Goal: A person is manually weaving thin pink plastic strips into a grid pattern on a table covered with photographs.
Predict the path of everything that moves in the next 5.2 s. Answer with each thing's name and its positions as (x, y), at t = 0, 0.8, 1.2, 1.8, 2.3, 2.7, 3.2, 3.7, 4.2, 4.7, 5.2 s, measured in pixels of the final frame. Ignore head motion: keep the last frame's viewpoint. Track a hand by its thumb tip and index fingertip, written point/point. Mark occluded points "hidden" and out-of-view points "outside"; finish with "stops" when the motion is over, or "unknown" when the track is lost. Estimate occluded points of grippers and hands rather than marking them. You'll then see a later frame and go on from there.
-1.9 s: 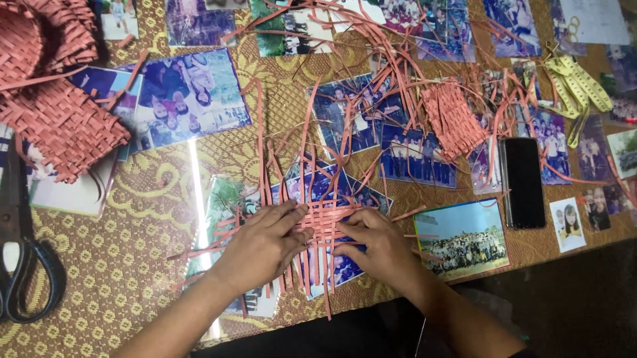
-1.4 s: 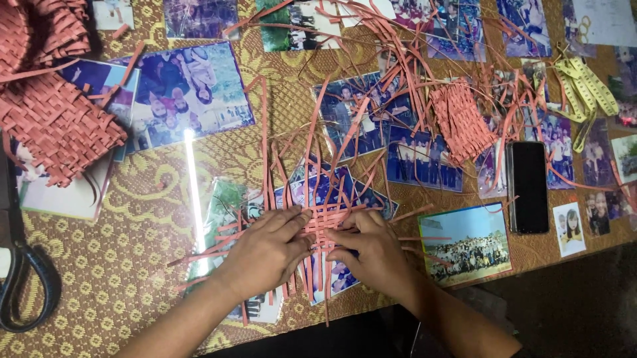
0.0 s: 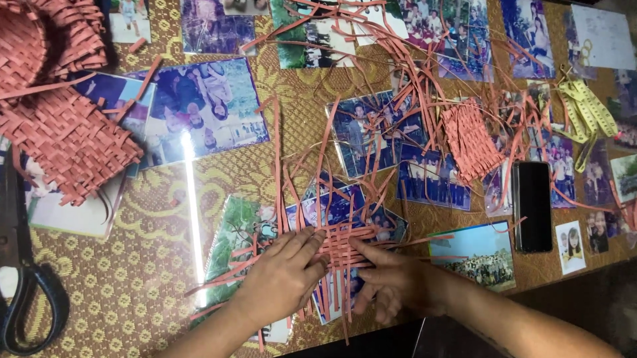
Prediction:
pink woven grid with long loose ends: (326, 247) (324, 246) (324, 249) (326, 247) (324, 245) (330, 246) (332, 245) (328, 251) (284, 241) (283, 236) (287, 242)
left hand: (320, 275)/(325, 262) (318, 278)/(325, 263) (327, 277)/(326, 263) (328, 274)/(325, 260) (325, 273)/(323, 262) (331, 270)/(326, 259) (335, 268)/(328, 240) (295, 318)/(289, 299) (234, 237)/(227, 212) (300, 309)/(285, 273) (281, 284)/(278, 255)
right hand: (358, 272)/(354, 241) (364, 278)/(348, 240) (359, 314)/(355, 265) (358, 297)/(350, 247) (368, 284)/(349, 250) (345, 269)/(341, 249) (345, 242)/(347, 221) (355, 264)/(358, 236) (358, 313)/(344, 277) (325, 236)/(333, 208) (338, 261)/(330, 244)

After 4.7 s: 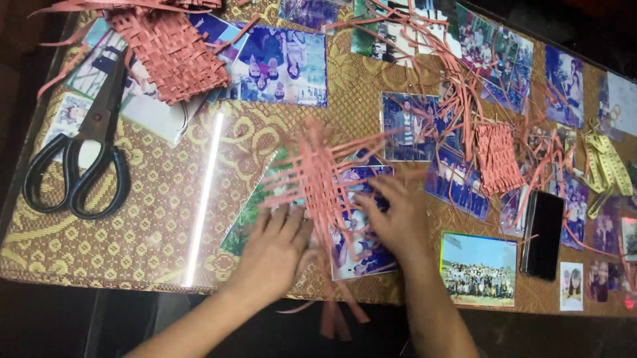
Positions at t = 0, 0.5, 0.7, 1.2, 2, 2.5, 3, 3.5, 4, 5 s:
pink woven grid with long loose ends: (320, 187) (326, 189) (312, 184) (312, 193) (315, 189) (315, 192) (316, 193) (315, 194) (311, 203) (310, 202)
left hand: (323, 250)/(314, 219) (312, 224)/(313, 200) (305, 214)/(304, 183) (298, 218)/(295, 189) (300, 219)/(294, 190) (300, 223)/(296, 188) (299, 222)/(294, 197) (302, 226)/(300, 192) (310, 240)/(315, 214) (312, 238)/(325, 210)
right hand: (359, 194)/(367, 178) (368, 214)/(362, 200) (349, 209)/(347, 191) (328, 218)/(332, 193) (326, 216)/(329, 195) (327, 226)/(338, 190) (326, 226)/(334, 187) (321, 222)/(327, 191) (346, 227)/(338, 207) (337, 222)/(325, 207)

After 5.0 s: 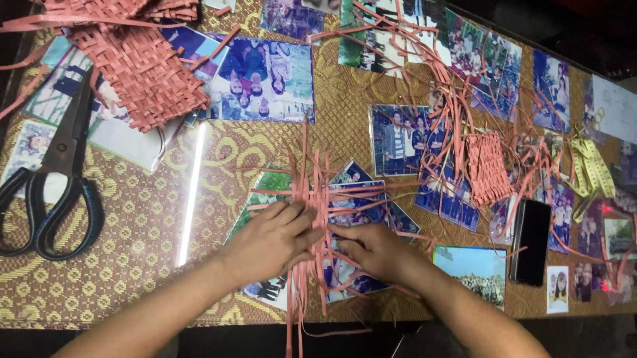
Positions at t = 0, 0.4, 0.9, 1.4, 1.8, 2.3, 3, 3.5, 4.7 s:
left hand: (314, 261)/(325, 231) (322, 252)/(337, 229) (322, 256)/(337, 230) (315, 254)/(329, 230) (314, 254)/(329, 230) (318, 254)/(331, 230) (316, 254)/(329, 230) (295, 241)/(291, 230) (281, 243)/(288, 233)
right hand: (339, 243)/(324, 226) (386, 287)/(390, 287) (339, 285)/(336, 268) (333, 281)/(327, 264) (331, 281)/(327, 259) (342, 261)/(333, 246) (326, 245)/(327, 236) (328, 242)/(328, 214) (327, 239)/(327, 216)

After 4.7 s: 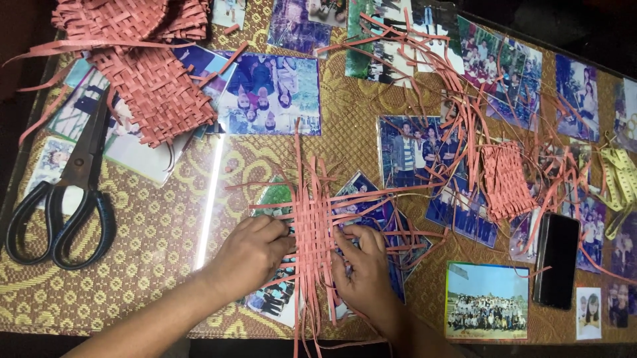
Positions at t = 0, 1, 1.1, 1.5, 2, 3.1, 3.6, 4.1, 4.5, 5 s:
pink woven grid with long loose ends: (313, 235) (316, 235) (314, 236) (317, 241) (320, 243) (311, 238) (317, 248) stops
single thin pink plastic strip: hidden hidden hidden hidden (487, 145) (337, 182) (323, 199) (356, 212) (359, 232) (428, 239)
left hand: (288, 257)/(296, 246) (324, 237)/(331, 222) (322, 233)/(334, 216) (320, 234)/(336, 220) (321, 233)/(332, 218) (320, 236)/(324, 223) (295, 186)/(302, 167) (328, 194)/(339, 206) (308, 168)/(325, 197) unknown
right hand: (335, 253)/(335, 229) (336, 251)/(331, 225) (337, 252)/(330, 225) (339, 252)/(332, 233) (481, 157)/(485, 147) (337, 192)/(340, 167) (328, 210)/(323, 189) (357, 210)/(341, 213) (362, 229)/(344, 234) (397, 216)/(394, 215)

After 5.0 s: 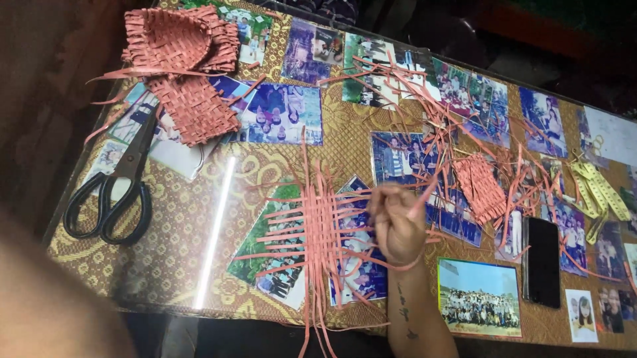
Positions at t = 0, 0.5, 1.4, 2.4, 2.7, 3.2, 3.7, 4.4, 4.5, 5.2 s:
pink woven grid with long loose ends: (320, 229) (320, 229) (323, 226) (310, 226) stops
single thin pink plastic strip: (412, 213) (476, 268) (511, 270) (349, 246) (347, 243) (346, 240) (349, 241) (355, 267) stops
right hand: (387, 198)/(384, 193) (470, 250)/(474, 243) (484, 293)/(510, 271) (351, 257)/(348, 245) (346, 248)/(338, 244) (343, 244)/(337, 241) (347, 247)/(343, 228) (354, 270)/(349, 270) stops

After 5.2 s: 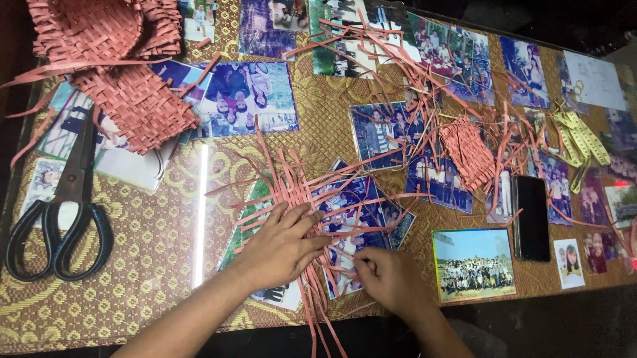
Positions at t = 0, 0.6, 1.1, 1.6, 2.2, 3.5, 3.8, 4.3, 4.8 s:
single thin pink plastic strip: (358, 259) (355, 255) (356, 242) (345, 273) (332, 257) (322, 250) (320, 248) (350, 251) (379, 236)
left hand: (319, 255)/(332, 241) (318, 255)/(330, 242) (311, 263)/(328, 245) (295, 268)/(326, 233) (307, 263)/(309, 245) (295, 257)/(307, 240) (293, 258)/(307, 242) (303, 256)/(308, 252) (329, 251)/(331, 254)
right hand: (358, 264)/(352, 268) (352, 259)/(362, 277) (356, 250)/(352, 257) (350, 267)/(344, 269) (322, 257)/(327, 254) (323, 246)/(315, 236) (325, 240)/(313, 235) (402, 263)/(376, 246) (392, 252)/(388, 253)

